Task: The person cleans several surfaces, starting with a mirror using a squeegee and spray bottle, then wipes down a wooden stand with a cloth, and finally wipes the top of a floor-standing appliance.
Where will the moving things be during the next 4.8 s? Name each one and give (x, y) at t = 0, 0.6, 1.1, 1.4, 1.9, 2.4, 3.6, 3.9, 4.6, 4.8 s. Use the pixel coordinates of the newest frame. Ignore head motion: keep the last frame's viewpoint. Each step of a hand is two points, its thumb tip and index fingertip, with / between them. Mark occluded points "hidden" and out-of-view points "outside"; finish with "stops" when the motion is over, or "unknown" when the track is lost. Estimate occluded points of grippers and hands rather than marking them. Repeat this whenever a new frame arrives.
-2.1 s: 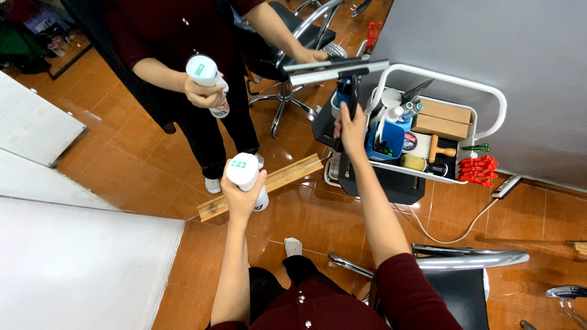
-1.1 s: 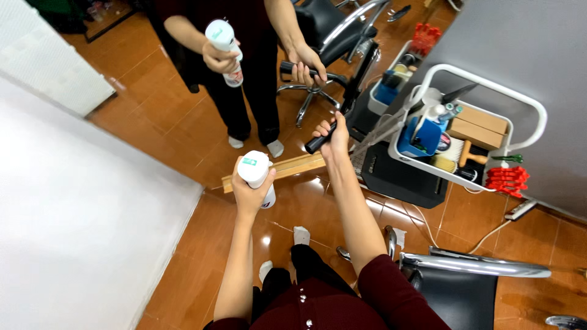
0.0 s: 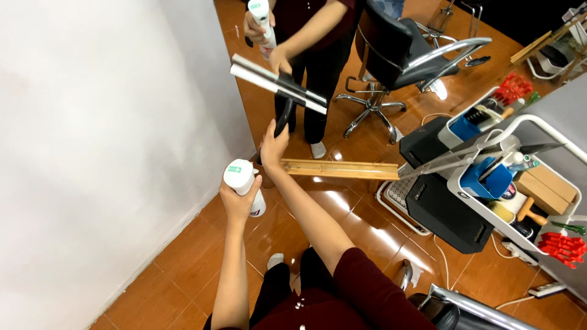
white spray bottle: (245, 185) (257, 189) (243, 203) (225, 214) (241, 204) (297, 181) (382, 158) (369, 165) (355, 172) (364, 174)
black-handled squeegee: (286, 101) (296, 89) (287, 106) (277, 130) (266, 124) (339, 128) (487, 136) (486, 135) (446, 143) (438, 152)
left hand: (259, 177)/(248, 165) (271, 179)/(258, 169) (257, 191)/(243, 183) (239, 204)/(227, 195) (254, 195)/(246, 188) (310, 175)/(302, 167) (397, 158)/(390, 147) (385, 166)/(379, 154) (366, 172)/(366, 164) (375, 174)/(377, 165)
right hand: (272, 119)/(270, 126) (286, 110)/(285, 119) (290, 126)/(297, 127) (290, 145)/(297, 139) (275, 135)/(286, 130) (350, 137)/(362, 135) (483, 155)/(496, 159) (481, 152)/(467, 162) (442, 153)/(431, 156) (435, 161)/(423, 164)

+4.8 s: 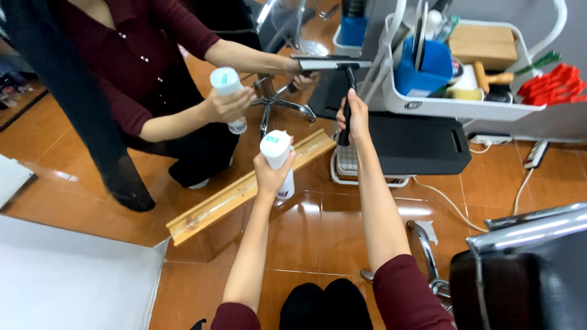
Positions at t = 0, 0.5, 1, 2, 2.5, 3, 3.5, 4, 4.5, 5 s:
white spray bottle: (280, 163) (293, 180) (302, 172) (192, 261) (166, 291) (182, 268) (181, 274) (150, 289) (157, 288) (178, 266)
black-handled squeegee: (349, 77) (336, 112) (368, 135) (303, 165) (288, 171) (289, 172) (198, 189) (114, 175) (115, 211) (117, 195)
left hand: (294, 153)/(287, 139) (308, 175)/(301, 164) (312, 172)/(305, 161) (206, 250)/(190, 249) (177, 277)/(166, 275) (191, 252)/(182, 250) (189, 261)/(179, 258) (158, 274)/(148, 275) (165, 273)/(151, 273) (185, 253)/(172, 254)
right hand: (353, 89)/(344, 104) (345, 117)/(336, 131) (375, 141)/(359, 153) (312, 173)/(303, 186) (297, 183)/(286, 196) (295, 184)/(283, 194) (204, 211)/(204, 212) (122, 199)/(125, 199) (143, 220)/(149, 207) (147, 193)/(162, 176)

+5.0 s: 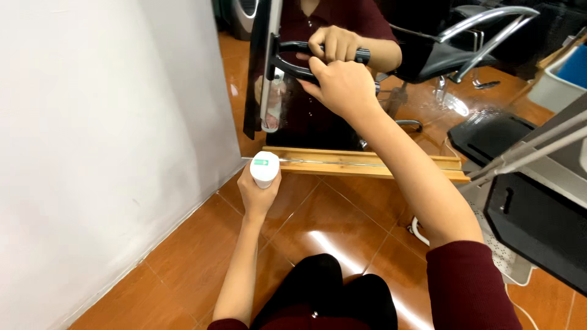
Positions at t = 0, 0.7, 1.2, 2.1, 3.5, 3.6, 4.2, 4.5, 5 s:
white spray bottle: (264, 174) (320, 168) (333, 167) (364, 169) (347, 170) (345, 169) (325, 170) (304, 170) (272, 174)
black-handled squeegee: (280, 64) (388, 69) (412, 73) (546, 98) (541, 117) (526, 115) (453, 112) (439, 107) (386, 100)
left hand: (278, 167)/(267, 159) (335, 164)/(324, 153) (350, 163)/(339, 155) (382, 166)/(372, 158) (364, 169)/(356, 160) (362, 169)/(354, 160) (343, 169)/(334, 160) (322, 168)/(311, 158) (290, 167)/(280, 158)
right hand: (301, 81)/(324, 75) (405, 88)/(427, 84) (432, 92)/(450, 88) (535, 118)/(528, 131) (543, 119)/(525, 125) (520, 120)/(501, 124) (443, 104)/(424, 107) (425, 100)/(405, 104) (366, 96)/(347, 101)

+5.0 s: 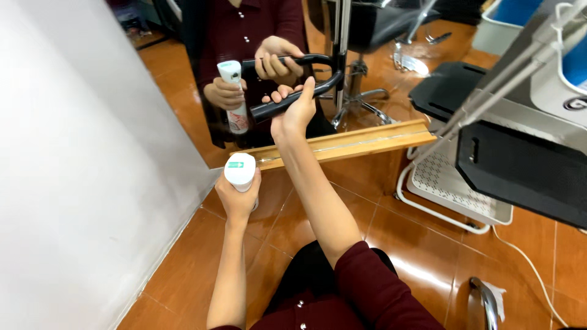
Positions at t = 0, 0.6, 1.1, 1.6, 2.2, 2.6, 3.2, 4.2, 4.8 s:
white spray bottle: (241, 179) (193, 210) (184, 222) (195, 215) (224, 198) (276, 182) (331, 163) (354, 155) (349, 159)
black-handled squeegee: (336, 78) (248, 90) (218, 114) (185, 88) (247, 92) (315, 84) (375, 82) (459, 93) (476, 79)
left hand: (258, 167)/(245, 161) (207, 195)/(194, 194) (198, 206)/(185, 203) (209, 201)/(195, 198) (239, 185)/(226, 180) (293, 171)/(285, 164) (347, 156)/(341, 148) (370, 151)/(365, 143) (366, 155)/(361, 147)
right hand: (315, 78)/(298, 88) (220, 99)/(208, 115) (210, 139)/(209, 147) (212, 102)/(226, 95) (276, 103)/(287, 92) (339, 97)/(352, 86) (398, 93)/(410, 84) (454, 116)/(450, 121) (464, 94)/(448, 108)

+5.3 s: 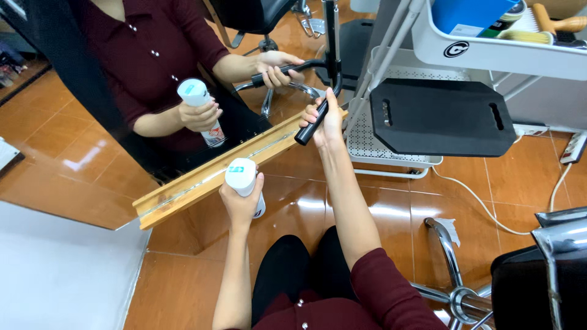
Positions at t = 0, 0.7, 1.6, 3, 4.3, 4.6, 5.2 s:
white spray bottle: (245, 185) (206, 204) (136, 260) (94, 309) (199, 212) (226, 194) (262, 173)
black-handled squeegee: (336, 81) (291, 109) (209, 149) (98, 176) (273, 113) (309, 96) (348, 79)
left hand: (260, 174)/(253, 167) (222, 189)/(213, 182) (152, 242)/(136, 238) (108, 285)/(92, 285) (215, 197)/(204, 190) (241, 182)/(231, 175) (278, 163)/(267, 158)
right hand: (332, 90)/(320, 104) (288, 118)/(278, 134) (200, 161)/(193, 179) (131, 195)/(144, 185) (297, 110)/(304, 106) (334, 96)/(342, 94) (374, 81)/(378, 77)

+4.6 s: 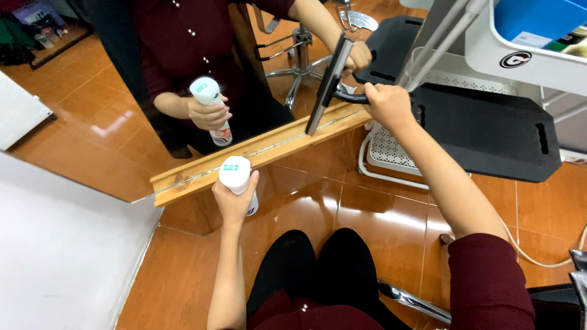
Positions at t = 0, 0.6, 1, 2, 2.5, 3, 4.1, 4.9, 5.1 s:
white spray bottle: (238, 183) (277, 166) (297, 156) (261, 181) (244, 225) (298, 149) hidden hidden hidden
black-handled squeegee: (336, 93) (379, 79) (395, 76) (355, 123) (331, 166) (383, 85) hidden hidden hidden
left hand: (255, 173)/(246, 165) (295, 159)/(284, 151) (315, 150)/(303, 142) (281, 170)/(272, 160) (263, 212)/(255, 201) (326, 140)/(317, 127) unknown
right hand: (361, 96)/(370, 95) (407, 85)/(412, 80) (417, 84)/(426, 78) (340, 145)/(342, 151) (316, 193)/(316, 198) (347, 122)/(348, 127) unknown

